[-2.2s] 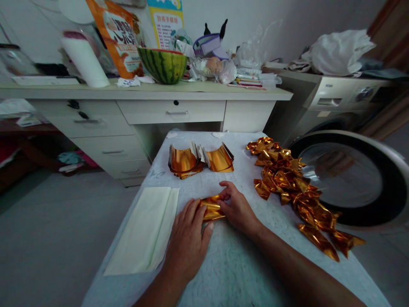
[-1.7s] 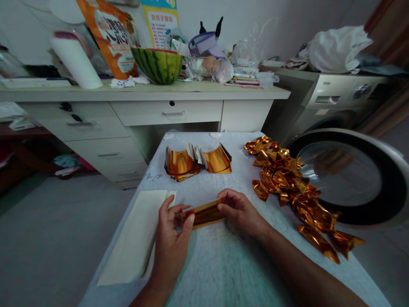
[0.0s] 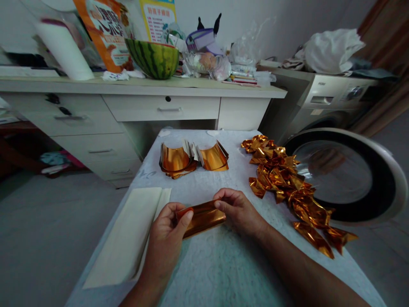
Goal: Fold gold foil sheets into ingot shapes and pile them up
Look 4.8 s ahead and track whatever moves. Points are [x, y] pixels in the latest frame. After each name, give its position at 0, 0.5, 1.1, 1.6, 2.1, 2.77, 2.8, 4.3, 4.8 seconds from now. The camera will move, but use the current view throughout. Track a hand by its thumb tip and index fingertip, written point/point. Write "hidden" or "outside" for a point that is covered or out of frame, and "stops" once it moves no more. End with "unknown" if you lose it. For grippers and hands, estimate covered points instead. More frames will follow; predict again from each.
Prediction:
left hand: [191, 211]/[185, 211] [192, 209]/[184, 199] [191, 210]/[184, 201] [190, 211]/[188, 214] stops

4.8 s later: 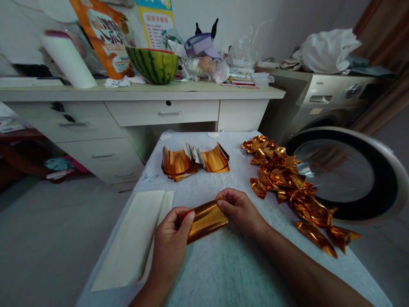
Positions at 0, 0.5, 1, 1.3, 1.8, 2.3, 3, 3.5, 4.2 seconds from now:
gold foil sheet: [206, 219] [205, 219] [206, 218] [207, 221] [209, 220] [211, 212] [213, 212] stops
left hand: [195, 212]/[194, 216] [191, 211]/[192, 211] [191, 212]/[192, 211] [192, 211]/[194, 209] [195, 211]/[197, 211] [200, 201]/[202, 208] [198, 207]/[198, 209] [201, 208]/[208, 207] [210, 217]/[214, 206]
right hand: [216, 202]/[218, 204] [216, 202]/[220, 204] [216, 201]/[220, 204] [218, 201]/[221, 204] [220, 202]/[222, 205] [224, 200]/[224, 202] [225, 200]/[222, 196] [225, 200]/[222, 203] [225, 200]/[221, 204]

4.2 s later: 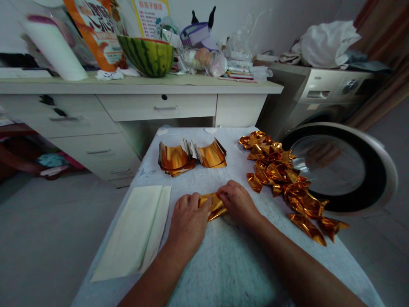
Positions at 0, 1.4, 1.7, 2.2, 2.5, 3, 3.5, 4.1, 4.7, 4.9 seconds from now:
left hand: [207, 211]/[211, 200] [199, 214]/[207, 211] [196, 219]/[203, 211] [195, 221]/[204, 211] [195, 221]/[205, 220] [190, 228]/[200, 228] [189, 228]/[200, 227] [189, 227]/[199, 226] [190, 227]/[201, 224] [191, 227]/[202, 221]
right hand: [222, 194]/[218, 198] [211, 208]/[210, 199] [208, 213]/[209, 201] [207, 216]/[208, 198] [216, 215]/[209, 198] [205, 218]/[208, 200] [218, 216]/[213, 194] [227, 212]/[223, 187] [219, 215]/[215, 209] [212, 221]/[211, 211]

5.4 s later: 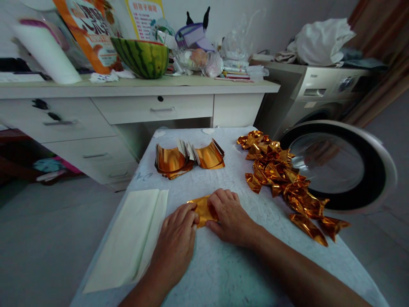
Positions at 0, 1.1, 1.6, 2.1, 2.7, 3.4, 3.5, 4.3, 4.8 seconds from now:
gold foil sheet: [204, 211] [207, 211] [206, 210] [206, 211] [209, 206] [212, 199] stops
left hand: [191, 225]/[198, 225] [190, 226]/[202, 219] [191, 227]/[203, 220] [194, 227]/[204, 221] [211, 225]/[213, 216] [208, 211]/[213, 206] [206, 211]/[212, 208] [205, 213]/[210, 214] [205, 213]/[208, 217]
right hand: [207, 223]/[209, 208] [219, 201]/[216, 195] [219, 199]/[216, 195] [219, 200]/[215, 198] [220, 194]/[216, 188] [222, 188]/[223, 189] [223, 188]/[224, 187] [218, 214]/[216, 208] [220, 206]/[220, 210]

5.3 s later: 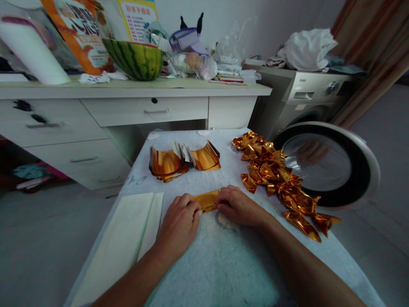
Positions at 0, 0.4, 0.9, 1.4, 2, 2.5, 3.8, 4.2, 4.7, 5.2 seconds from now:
left hand: [199, 210]/[202, 215] [198, 210]/[198, 215] [196, 208]/[197, 214] [196, 208]/[195, 214] [195, 207]/[193, 213] stops

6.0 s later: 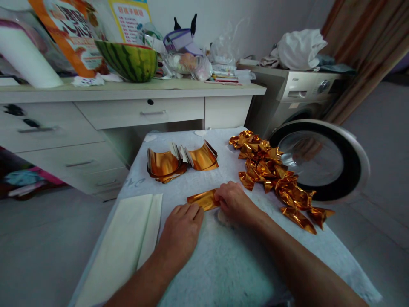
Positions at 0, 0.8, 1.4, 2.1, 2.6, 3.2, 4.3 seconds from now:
left hand: [196, 217]/[203, 214] [192, 225]/[200, 219] [194, 225]/[199, 225] [194, 222]/[200, 224] [197, 217]/[200, 219] [198, 214]/[200, 216] [196, 200]/[194, 196]
right hand: [221, 200]/[217, 204] [202, 207]/[208, 201] [217, 203]/[220, 186] [229, 199]/[224, 187] [215, 205]/[212, 193] [218, 204]/[216, 198] [216, 198]/[214, 199]

